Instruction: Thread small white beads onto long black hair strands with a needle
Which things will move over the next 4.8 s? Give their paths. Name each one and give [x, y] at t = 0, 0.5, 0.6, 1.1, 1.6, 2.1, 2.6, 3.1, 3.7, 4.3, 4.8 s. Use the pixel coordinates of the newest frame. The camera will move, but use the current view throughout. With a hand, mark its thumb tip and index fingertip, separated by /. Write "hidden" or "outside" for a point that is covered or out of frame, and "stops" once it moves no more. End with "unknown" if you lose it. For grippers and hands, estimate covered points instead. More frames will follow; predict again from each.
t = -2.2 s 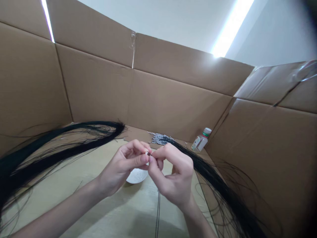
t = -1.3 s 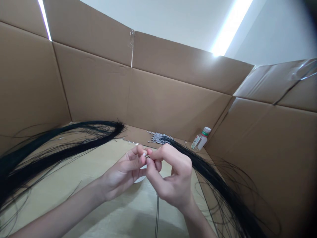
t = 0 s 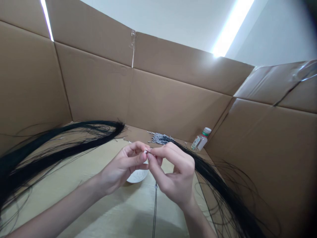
thin black strand with white beads: [156, 192] [155, 191] [155, 191] [153, 189] [159, 208] [177, 210] [175, 201] [171, 195] [167, 192] [176, 204] [179, 204]
small white bead: [146, 152] [145, 152] [145, 152] [145, 150] [155, 157] [167, 160] [164, 159] [160, 151] [160, 154] stops
left hand: [149, 154]/[147, 154] [149, 154]/[142, 156] [148, 154]/[140, 155] [147, 151]/[146, 153] [158, 159]/[157, 160] [169, 161]/[169, 164] [161, 158]/[165, 160] [156, 153]/[162, 154] [158, 154]/[161, 157] [159, 154]/[161, 154] [159, 156]/[160, 156]
right hand: [153, 155]/[147, 159] [151, 156]/[148, 161] [150, 156]/[147, 162] [151, 152]/[148, 160] [160, 163]/[157, 168] [173, 168]/[170, 172] [165, 162]/[167, 172] [163, 156]/[160, 159] [162, 153]/[162, 161] [167, 160]/[170, 174] [166, 159]/[171, 175]

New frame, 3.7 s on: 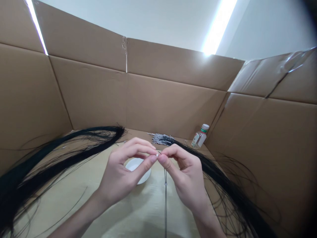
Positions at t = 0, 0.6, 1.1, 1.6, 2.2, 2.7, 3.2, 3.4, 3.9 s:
thin black strand with white beads: [166, 190] [174, 199] [177, 199] [176, 200] [169, 201] stops
right hand: [159, 154]/[160, 161] [164, 160]/[168, 173] [163, 159]/[168, 173] [164, 160]/[168, 174] [164, 161]/[169, 176] stops

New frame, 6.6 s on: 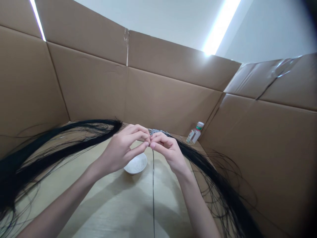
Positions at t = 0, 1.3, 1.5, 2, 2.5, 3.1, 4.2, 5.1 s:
thin black strand with white beads: [154, 178] [178, 188] [180, 186] [186, 185] [178, 191] [175, 195] [157, 190] [168, 191]
small white bead: [150, 141] [179, 126] [178, 131] [181, 133] [153, 139] [154, 146] [144, 162] [164, 173]
left hand: [148, 142]/[151, 144] [159, 92]/[159, 95] [160, 95]/[158, 98] [154, 98]/[155, 101] [135, 98]/[136, 102] [140, 99]/[141, 103] [144, 106]/[143, 108] [156, 118]/[155, 118]
right hand: [150, 143]/[150, 146] [180, 224]/[172, 228] [179, 209]/[170, 214] [188, 202]/[179, 222] [194, 226]/[189, 235] [191, 232]/outside [173, 216]/[162, 211] [182, 235]/[177, 225]

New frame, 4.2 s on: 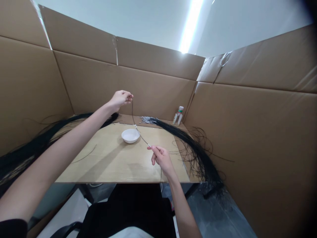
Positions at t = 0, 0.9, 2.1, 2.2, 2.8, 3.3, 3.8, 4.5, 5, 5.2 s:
thin black strand with white beads: [145, 141] [151, 141] [152, 138] [152, 138] [151, 137] [151, 137] [150, 137] [151, 135] [152, 131] [150, 131]
small white bead: [135, 126] [149, 132] [151, 135] [151, 136] [150, 134] [150, 135] [149, 134] [150, 131] [150, 126] [149, 127]
left hand: [132, 92]/[132, 94] [142, 101]/[142, 101] [146, 108]/[147, 109] [145, 107]/[145, 109] [143, 107]/[142, 109] [145, 105]/[144, 107] [144, 105]/[143, 107] [146, 109]/[144, 111] [143, 107]/[143, 109] [142, 106]/[142, 109]
right hand: [152, 146]/[147, 150] [156, 151]/[155, 152] [155, 144]/[152, 147] [156, 143]/[152, 145] [152, 143]/[151, 145] [153, 142]/[152, 147] [152, 143]/[150, 149] [153, 140]/[149, 145] [154, 137]/[150, 138] [153, 135]/[149, 141]

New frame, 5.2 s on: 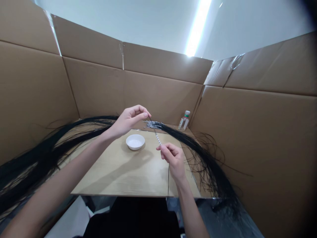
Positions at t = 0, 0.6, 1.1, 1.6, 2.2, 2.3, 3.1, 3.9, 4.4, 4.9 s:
thin black strand with white beads: [158, 140] [154, 132] [152, 128] [153, 128] [155, 129] [155, 129] [158, 131] [155, 132] [152, 130] [152, 131]
small white bead: [157, 136] [152, 128] [150, 125] [151, 126] [153, 126] [153, 126] [155, 127] [154, 130] [151, 128] [151, 128]
left hand: [149, 114]/[149, 116] [145, 112]/[145, 114] [145, 113]/[143, 115] [143, 110]/[144, 116] [149, 118]/[148, 121] [149, 118]/[148, 121] [159, 127]/[158, 131] [156, 125]/[155, 126] [149, 117]/[148, 118] [149, 119]/[147, 115]
right hand: [161, 145]/[157, 152] [156, 136]/[152, 140] [153, 131]/[152, 136] [155, 131]/[153, 135] [157, 132]/[154, 136] [156, 132]/[154, 136] [160, 137]/[158, 129] [156, 132]/[156, 137] [155, 134]/[154, 138] [154, 133]/[153, 138]

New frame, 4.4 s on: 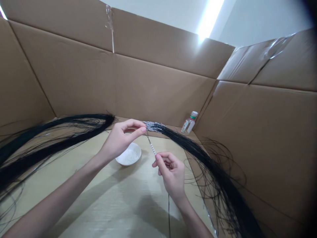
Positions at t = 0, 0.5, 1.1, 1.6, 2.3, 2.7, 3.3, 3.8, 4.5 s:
thin black strand with white beads: [153, 149] [153, 151] [157, 166] [154, 162] [164, 143] [170, 146] [159, 168] [156, 165] [153, 163]
left hand: [148, 128]/[146, 129] [148, 131]/[145, 124] [146, 131]/[145, 131] [130, 115]/[128, 111] [135, 159]/[133, 156] [137, 136]/[138, 140] [141, 140]/[144, 140] [139, 140]/[142, 139] [140, 140]/[141, 139]
right hand: [157, 155]/[154, 159] [156, 154]/[154, 159] [150, 135]/[145, 139] [149, 128]/[145, 130] [150, 136]/[148, 135] [156, 141]/[153, 143] [155, 156]/[153, 151] [153, 154]/[149, 150] [150, 155]/[147, 149]

